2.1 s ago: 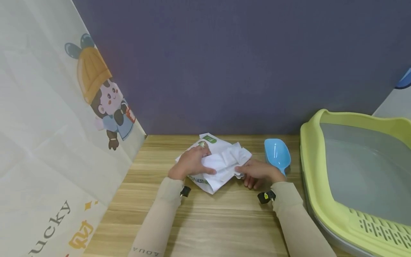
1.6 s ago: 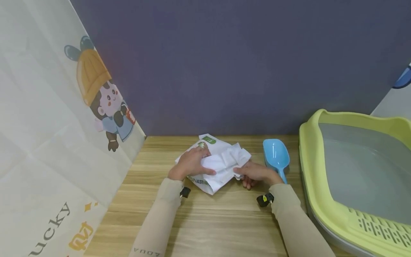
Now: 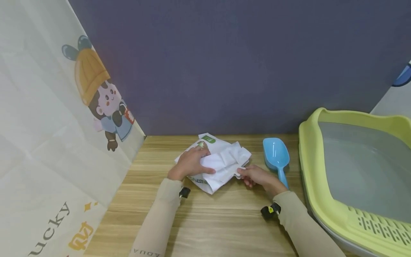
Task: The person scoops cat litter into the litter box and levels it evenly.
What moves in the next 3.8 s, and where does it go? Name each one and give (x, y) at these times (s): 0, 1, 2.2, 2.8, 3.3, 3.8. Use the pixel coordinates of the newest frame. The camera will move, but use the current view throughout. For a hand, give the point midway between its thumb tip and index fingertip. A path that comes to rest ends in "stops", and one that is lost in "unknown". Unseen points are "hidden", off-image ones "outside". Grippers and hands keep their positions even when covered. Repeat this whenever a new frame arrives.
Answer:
metal bag clip: (241, 172) (243, 172) (247, 173) (249, 174) (250, 176) (257, 183)
right hand: (242, 177) (245, 175) (252, 173) (252, 175) (252, 177) (256, 178)

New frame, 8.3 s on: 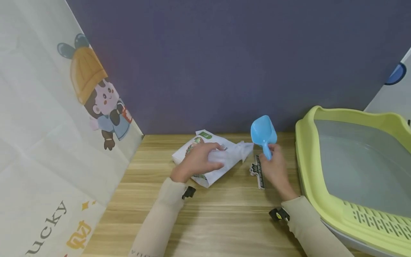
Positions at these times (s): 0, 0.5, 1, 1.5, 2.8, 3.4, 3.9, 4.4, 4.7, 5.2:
white cat litter bag: (210, 157) (213, 158) (213, 159) (214, 160) (215, 161) stops
blue plastic scoop: (264, 133) (262, 129) (254, 133) (246, 139) (256, 163) (256, 172) (252, 172) (249, 170) stops
left hand: (225, 159) (238, 159) (231, 161) (227, 171) (228, 173) (229, 170) (229, 165) (228, 160) stops
right hand: (269, 150) (270, 145) (264, 148) (259, 152) (273, 167) (271, 173) (267, 173) (265, 171) (265, 170) (261, 170)

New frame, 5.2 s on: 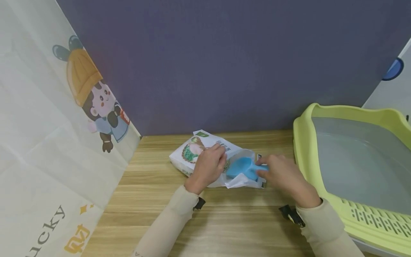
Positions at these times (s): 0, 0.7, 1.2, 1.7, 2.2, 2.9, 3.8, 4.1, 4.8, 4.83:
blue plastic scoop: (243, 168) (240, 168) (239, 167) (236, 166) (236, 166) (236, 166) (237, 162) (236, 162) (235, 165) (235, 165)
right hand: (258, 169) (254, 170) (252, 169) (249, 169) (249, 168) (249, 168) (250, 170) (250, 171) (250, 176) (250, 176)

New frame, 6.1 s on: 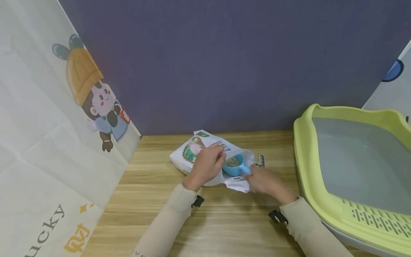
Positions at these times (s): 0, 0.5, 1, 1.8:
blue plastic scoop: (234, 166) (239, 166) (256, 168) (321, 129)
right hand: (249, 176) (258, 179) (281, 184) (357, 148)

